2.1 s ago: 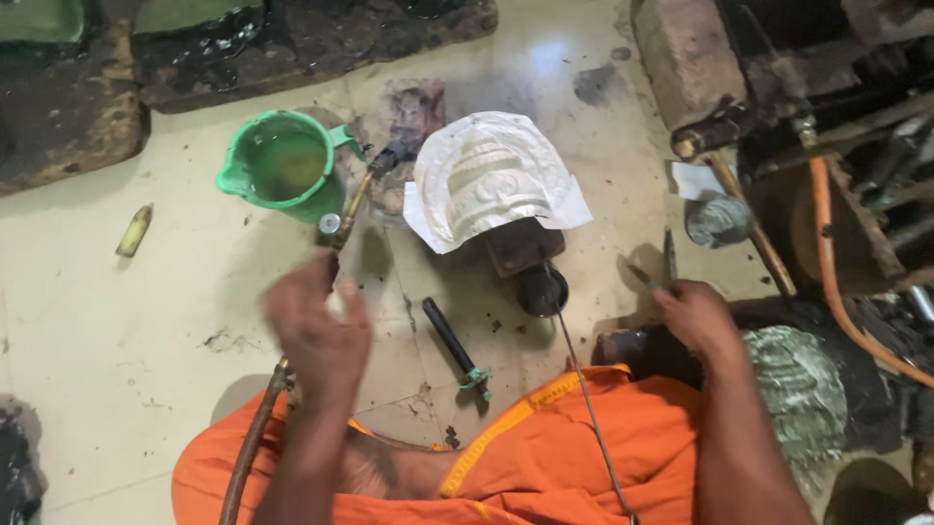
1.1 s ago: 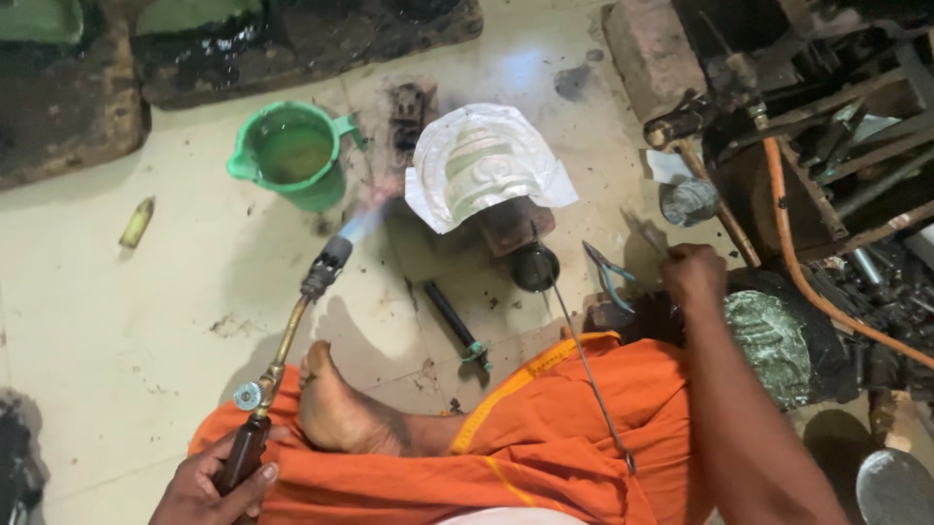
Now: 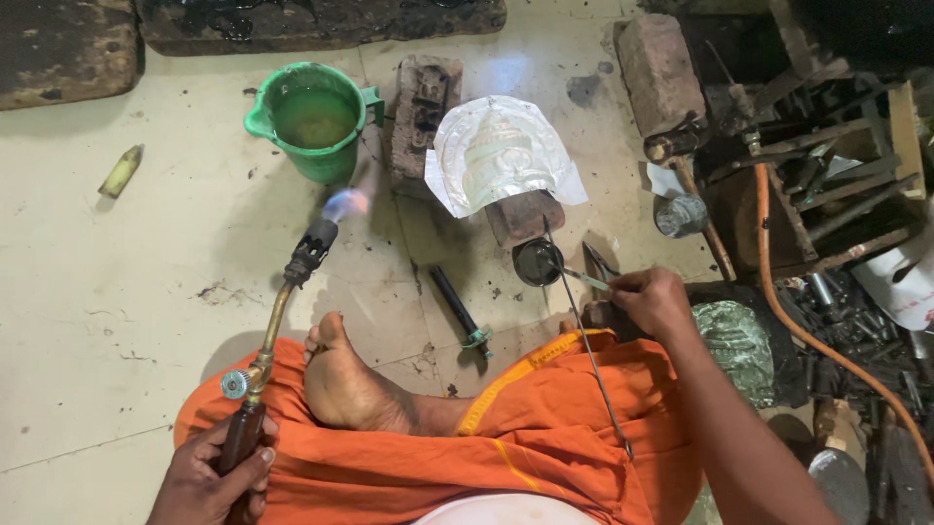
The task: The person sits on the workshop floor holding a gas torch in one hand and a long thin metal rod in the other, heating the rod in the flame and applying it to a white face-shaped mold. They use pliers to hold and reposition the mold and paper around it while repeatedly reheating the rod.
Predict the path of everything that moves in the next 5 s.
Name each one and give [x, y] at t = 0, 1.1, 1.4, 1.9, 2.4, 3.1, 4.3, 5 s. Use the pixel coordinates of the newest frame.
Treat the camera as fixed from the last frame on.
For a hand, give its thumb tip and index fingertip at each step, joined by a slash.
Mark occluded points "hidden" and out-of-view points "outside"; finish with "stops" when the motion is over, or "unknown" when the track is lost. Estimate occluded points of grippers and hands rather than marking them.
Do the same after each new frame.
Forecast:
brass gas torch: [269, 343] [286, 329] stops
metal tweezers: [590, 280] [476, 169] stops
left hand: [273, 449]/[274, 434] [295, 433]/[298, 415] stops
right hand: [612, 292]/[613, 278] [493, 176]/[485, 171] [489, 173]/[486, 169] [494, 173]/[486, 169] [492, 172]/[487, 167] [491, 168]/[489, 160] [490, 175]/[489, 165] [484, 173]/[482, 166]

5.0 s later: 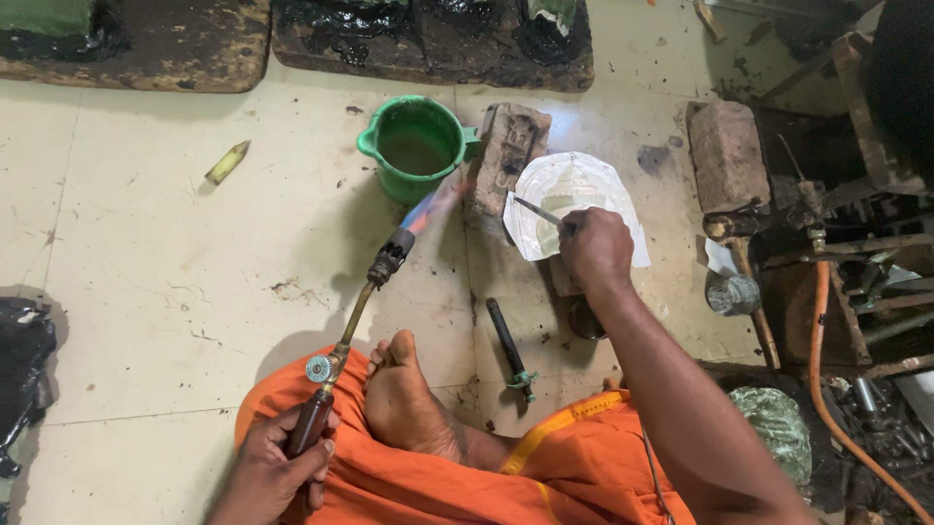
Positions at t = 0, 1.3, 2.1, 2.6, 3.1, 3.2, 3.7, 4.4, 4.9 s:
metal tweezers: [544, 214] [559, 277] [557, 279] [575, 281] [628, 327] [630, 325] [557, 276] [557, 278] [645, 341]
left hand: [339, 434]/[344, 420] [333, 440]/[338, 427] [329, 444]/[334, 429] [330, 443]/[335, 429] [328, 445]/[335, 426] [328, 444]/[334, 426] [327, 445]/[333, 431] [326, 447]/[333, 431] [320, 447]/[325, 428]
right hand: [560, 221]/[558, 214] [578, 293]/[581, 284] [575, 297]/[579, 286] [593, 298]/[597, 290] [647, 348]/[650, 340] [652, 345]/[654, 340] [572, 297]/[570, 283] [578, 296]/[580, 285] [663, 357]/[666, 347]

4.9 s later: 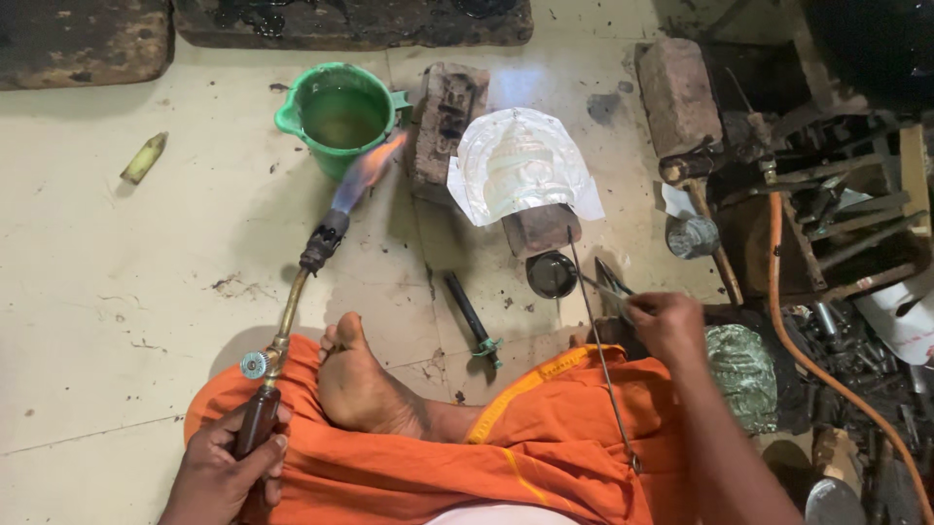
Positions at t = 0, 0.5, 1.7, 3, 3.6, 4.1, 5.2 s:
brass gas torch: [285, 330] [276, 329] [290, 326] [451, 301] [450, 305] [433, 319] [432, 323]
long thin metal rod: [600, 350] [600, 350] [600, 350] [600, 350] [600, 350] [600, 350] [530, 296]
metal tweezers: [609, 292] [587, 287] [506, 236] [521, 325] stops
left hand: [285, 438]/[290, 418] [280, 437]/[284, 421] [290, 435]/[295, 420] [417, 413]/[403, 385] [417, 414]/[410, 390] [412, 416]/[404, 398] [413, 422]/[411, 416]
right hand: [627, 306]/[629, 296] [601, 299]/[601, 291] [529, 249]/[533, 237] [419, 329]/[435, 329] [422, 338]/[431, 331] [486, 326]/[489, 294] [558, 350]/[548, 319]

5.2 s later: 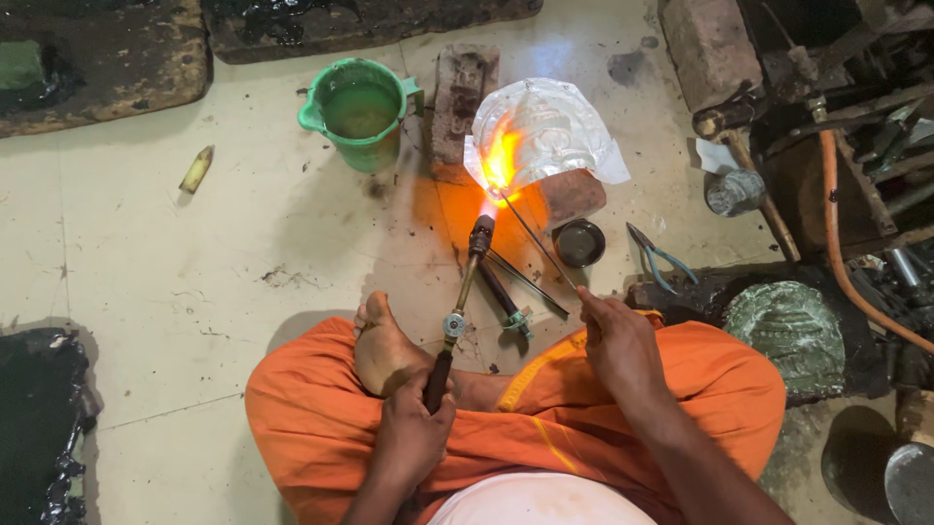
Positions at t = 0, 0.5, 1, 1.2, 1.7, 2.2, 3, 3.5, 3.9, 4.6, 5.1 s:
long thin metal rod: [559, 267] [558, 274] [570, 273] [604, 247] [570, 276] [572, 265] [575, 258] stops
right hand: [590, 318]/[578, 287] [589, 320]/[577, 290] [600, 317]/[596, 294] [635, 310]/[634, 283] [607, 313]/[595, 289] [606, 300]/[593, 278] [611, 300]/[598, 272] [609, 300]/[599, 270] [608, 303]/[599, 278] [615, 298]/[604, 278] [618, 298]/[607, 278]

